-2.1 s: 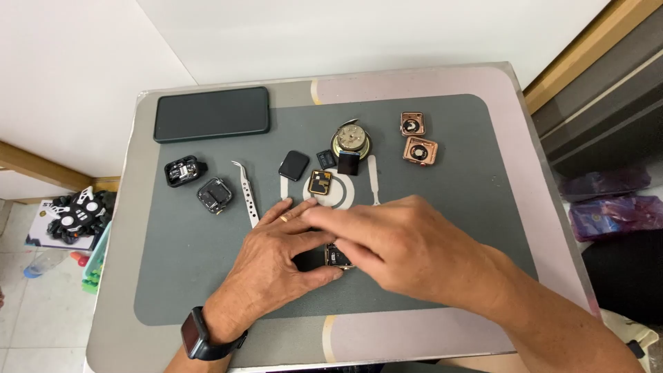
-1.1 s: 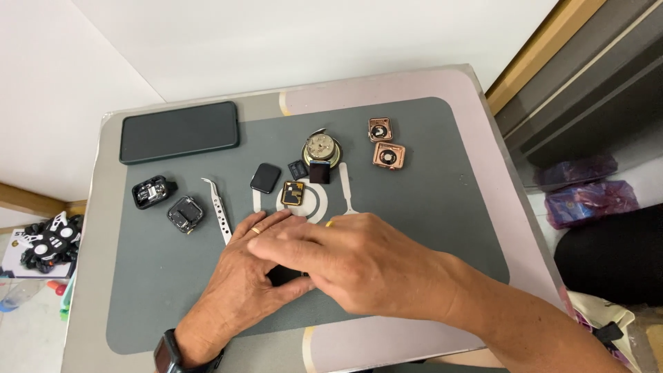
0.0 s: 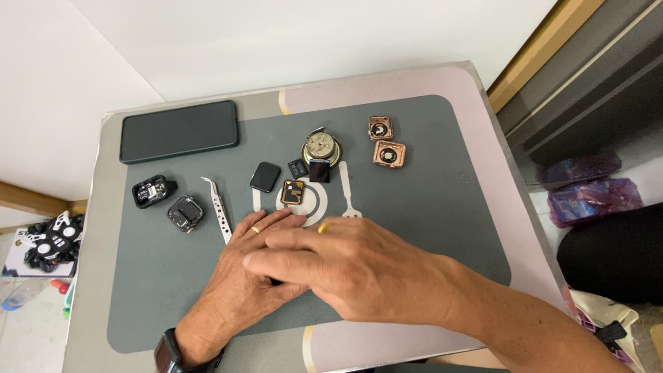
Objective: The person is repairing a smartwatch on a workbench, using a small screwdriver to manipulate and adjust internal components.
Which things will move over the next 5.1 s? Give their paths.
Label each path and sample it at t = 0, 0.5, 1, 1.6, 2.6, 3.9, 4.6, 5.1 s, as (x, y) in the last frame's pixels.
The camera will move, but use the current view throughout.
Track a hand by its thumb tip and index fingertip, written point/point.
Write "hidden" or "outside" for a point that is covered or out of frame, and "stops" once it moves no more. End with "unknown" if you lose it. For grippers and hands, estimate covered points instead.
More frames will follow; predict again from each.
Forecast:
right hand: (307, 254)/(256, 266) (291, 244)/(275, 240) (307, 254)/(255, 246) (298, 241)/(268, 238) (320, 244)/(262, 236) (302, 238)/(271, 238) (298, 252)/(263, 248) (301, 235)/(279, 231)

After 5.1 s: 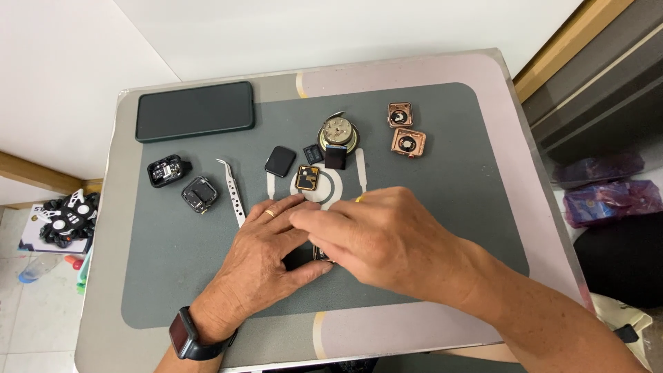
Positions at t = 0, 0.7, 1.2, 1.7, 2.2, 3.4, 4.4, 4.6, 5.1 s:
right hand: (318, 221)/(297, 216) (324, 222)/(345, 231) (323, 236)/(276, 229) (313, 234)/(290, 232) (330, 233)/(287, 220) (318, 224)/(287, 224) (327, 230)/(288, 223) (325, 221)/(295, 211) (319, 219)/(299, 220)

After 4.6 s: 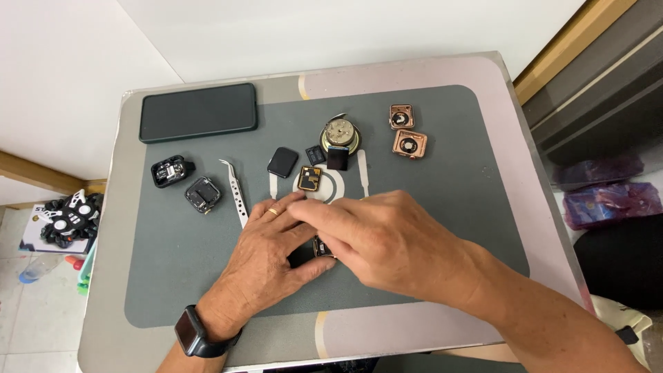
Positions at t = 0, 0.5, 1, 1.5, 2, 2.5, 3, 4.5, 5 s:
right hand: (328, 222)/(299, 212) (322, 220)/(302, 220) (330, 240)/(280, 229) (322, 228)/(285, 218) (320, 236)/(283, 241) (308, 234)/(289, 223) (334, 229)/(287, 223) (330, 222)/(294, 216) (317, 225)/(299, 221)

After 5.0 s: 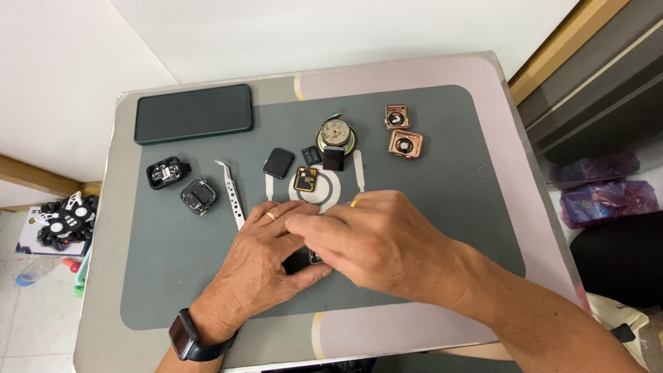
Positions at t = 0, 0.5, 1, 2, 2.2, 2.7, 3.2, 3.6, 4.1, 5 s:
right hand: (312, 225)/(294, 221) (316, 232)/(280, 225) (321, 237)/(275, 232) (314, 244)/(272, 246) (298, 232)/(310, 245) (292, 214)/(262, 207) (301, 211)/(252, 205) (302, 214)/(286, 207) (281, 242)/(253, 244) (309, 221)/(264, 217)

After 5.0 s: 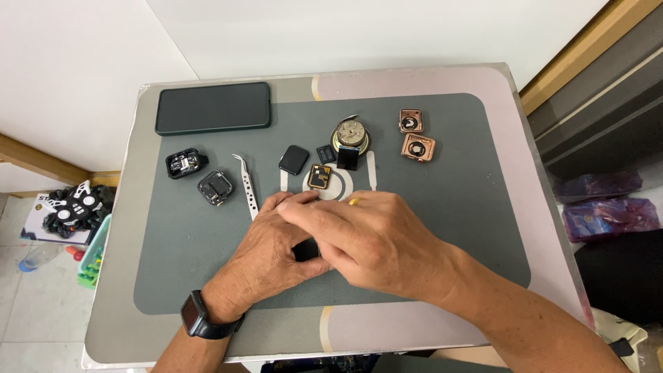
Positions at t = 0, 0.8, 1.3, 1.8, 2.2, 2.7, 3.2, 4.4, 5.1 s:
left hand: (335, 260)/(337, 231) (334, 257)/(335, 227) (342, 262)/(337, 202) (345, 257)/(340, 231) (338, 256)/(337, 211) (341, 258)/(340, 210) (341, 258)/(334, 232) (343, 258)/(338, 224) (344, 262)/(338, 207)
right hand: (327, 215)/(287, 208) (340, 223)/(283, 203) (341, 222)/(301, 200) (340, 221)/(291, 203) (335, 226)/(282, 213) (331, 216)/(294, 210) (332, 207)/(306, 198) (318, 216)/(301, 211) (336, 212)/(306, 197)

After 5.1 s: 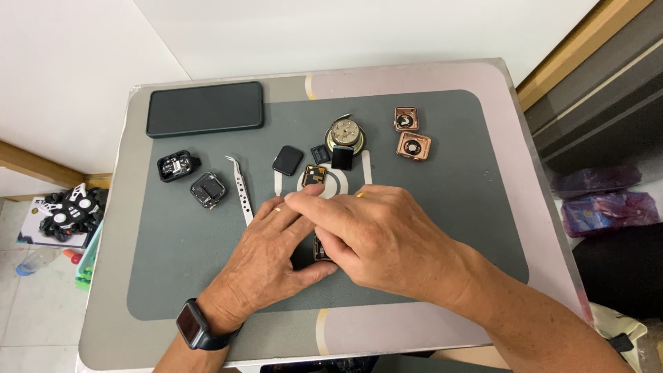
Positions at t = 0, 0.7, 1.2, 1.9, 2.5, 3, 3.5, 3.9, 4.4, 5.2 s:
left hand: (338, 263)/(331, 208) (336, 260)/(326, 225) (335, 267)/(332, 222) (337, 278)/(334, 218) (330, 267)/(338, 229) (331, 270)/(330, 237) (327, 263)/(335, 224) (332, 270)/(333, 220) (332, 263)/(333, 215) (335, 264)/(335, 219)
right hand: (328, 214)/(296, 199) (316, 223)/(286, 211) (310, 220)/(292, 218) (313, 226)/(285, 228) (335, 221)/(279, 213) (313, 223)/(293, 215) (325, 227)/(277, 213) (320, 222)/(283, 214) (318, 235)/(275, 228) (317, 226)/(281, 224)

